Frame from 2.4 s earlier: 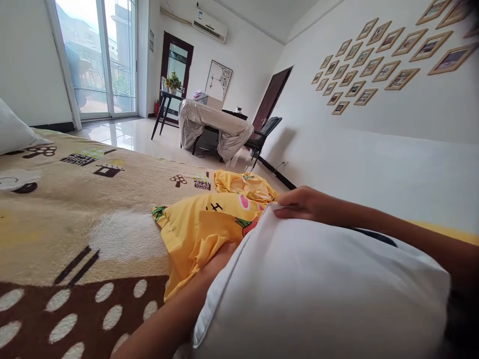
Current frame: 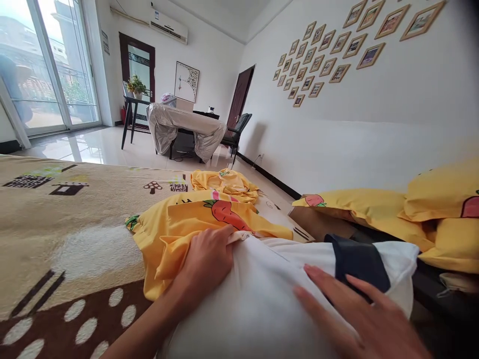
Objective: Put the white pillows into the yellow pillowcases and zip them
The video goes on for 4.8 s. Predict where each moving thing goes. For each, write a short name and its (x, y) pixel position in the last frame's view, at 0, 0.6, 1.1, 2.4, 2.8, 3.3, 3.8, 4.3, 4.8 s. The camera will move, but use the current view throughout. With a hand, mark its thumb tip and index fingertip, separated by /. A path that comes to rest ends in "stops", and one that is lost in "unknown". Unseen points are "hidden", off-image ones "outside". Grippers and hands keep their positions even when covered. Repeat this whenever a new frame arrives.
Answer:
white pillow with a dark blue band: (281, 294) (249, 298) (273, 303) (305, 251) (313, 247) (317, 250) (311, 247) (308, 231) (320, 238)
yellow carrot-print pillowcase: (198, 221) (192, 219) (207, 225) (211, 207) (224, 205) (228, 201) (232, 200) (240, 198) (253, 195)
left hand: (228, 239)/(230, 249) (217, 228)/(223, 227) (246, 259)/(260, 248) (222, 242)/(223, 240) (232, 253)/(246, 240) (222, 235)/(230, 238) (217, 234)/(223, 243) (234, 239)/(239, 242) (227, 231)/(232, 225)
right hand: (305, 336)/(295, 278) (238, 276)/(234, 265) (261, 249)/(261, 254) (253, 264)/(234, 239) (258, 235)/(246, 226) (274, 234)/(265, 225) (240, 263)/(237, 236) (249, 232)/(251, 238) (253, 232)/(249, 231)

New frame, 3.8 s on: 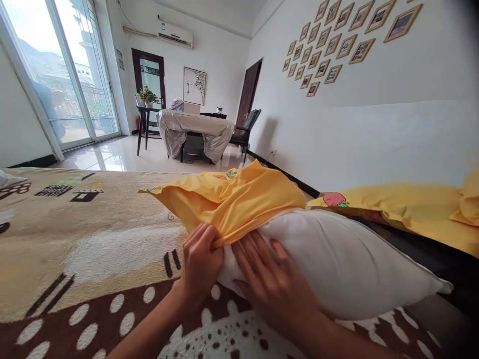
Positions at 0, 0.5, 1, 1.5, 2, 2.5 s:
white pillow with a dark blue band: (322, 261) (320, 240) (332, 252) (286, 244) (280, 239) (257, 252)
yellow carrot-print pillowcase: (228, 204) (239, 201) (253, 198) (185, 197) (178, 198) (179, 193)
left hand: (212, 243)/(217, 254) (232, 247)/(239, 251) (226, 238)/(230, 232) (170, 230)/(183, 235) (218, 238)/(226, 238) (193, 227)/(210, 225)
right hand: (237, 276)/(233, 245) (250, 240)/(252, 246) (250, 241)/(246, 240) (214, 253)/(214, 247) (223, 220)/(220, 221) (294, 238)/(317, 208)

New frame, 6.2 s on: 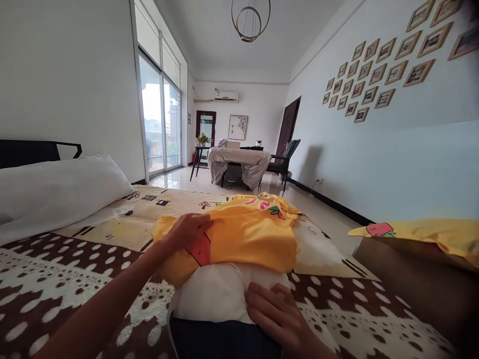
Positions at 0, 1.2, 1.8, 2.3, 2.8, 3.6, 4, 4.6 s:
white pillow with a dark blue band: (228, 297) (208, 302) (206, 309) (203, 303) (206, 299) hidden hidden (247, 248)
yellow carrot-print pillowcase: (232, 239) (222, 225) (225, 233) (228, 233) (231, 234) (236, 239) (238, 251) (254, 204)
left hand: (207, 219)/(197, 229) (171, 206)/(166, 215) (209, 265)/(206, 265) (211, 253)/(211, 254) (203, 252)/(205, 248) (216, 260)/(209, 265) (216, 282)/(212, 293) (234, 209)/(234, 220)
right hand: (262, 341)/(248, 311) (232, 329)/(217, 316) (232, 329)/(214, 311) (222, 314)/(210, 304) (212, 320)/(208, 300) unknown

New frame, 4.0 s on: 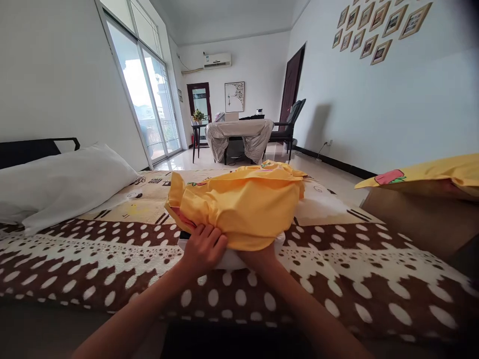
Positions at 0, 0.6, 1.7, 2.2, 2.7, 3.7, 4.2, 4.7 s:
white pillow with a dark blue band: hidden (246, 199) (213, 155) (220, 166) (219, 174) (224, 202) (231, 176) (234, 190)
yellow carrot-print pillowcase: (239, 207) (246, 150) (196, 128) (202, 134) (210, 123) (192, 154) (237, 142) (240, 162)
left hand: (221, 234)/(220, 243) (226, 159)/(226, 167) (189, 132)/(190, 137) (200, 143)/(200, 152) (212, 136)/(213, 147) unknown

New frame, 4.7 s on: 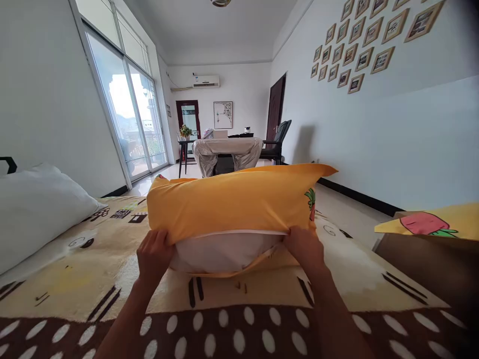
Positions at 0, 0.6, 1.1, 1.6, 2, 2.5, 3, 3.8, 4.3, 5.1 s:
white pillow with a dark blue band: (225, 252) (217, 262) (222, 274) (211, 274) (227, 274) (220, 280) (218, 286) (226, 277) (254, 296) (217, 255)
yellow carrot-print pillowcase: (232, 204) (231, 210) (235, 217) (239, 215) (235, 217) (234, 217) (234, 220) (236, 220) (246, 227) (232, 237)
left hand: (162, 239)/(168, 238) (180, 244)/(183, 245) (188, 252)/(195, 249) (172, 252)/(186, 240) (196, 270)/(208, 267) (187, 257)/(198, 255) (182, 255)/(189, 267) (172, 263)/(178, 271) (189, 268)/(178, 294) (185, 254)/(175, 271)
right hand: (291, 236)/(289, 238) (252, 235)/(243, 235) (247, 252)/(253, 263) (235, 256)/(237, 250) (253, 242)/(246, 236) (246, 264)/(242, 265) (239, 257)/(244, 268) (204, 300)/(198, 299) (205, 305)/(194, 309) (237, 251)/(244, 264)

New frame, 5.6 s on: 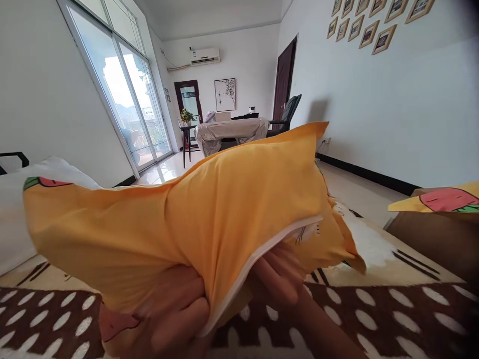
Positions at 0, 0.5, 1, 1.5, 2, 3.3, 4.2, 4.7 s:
white pillow with a dark blue band: (219, 244) (220, 252) (220, 261) (232, 267) (246, 274) hidden hidden (256, 214)
yellow carrot-print pillowcase: (217, 224) (237, 214) (243, 242) (227, 234) (218, 237) (238, 236) (189, 223) (220, 214)
right hand: (249, 267)/(249, 286) (266, 239)/(272, 256) (253, 236)/(246, 213) (281, 219)/(270, 215) (327, 214)/(313, 209) unknown

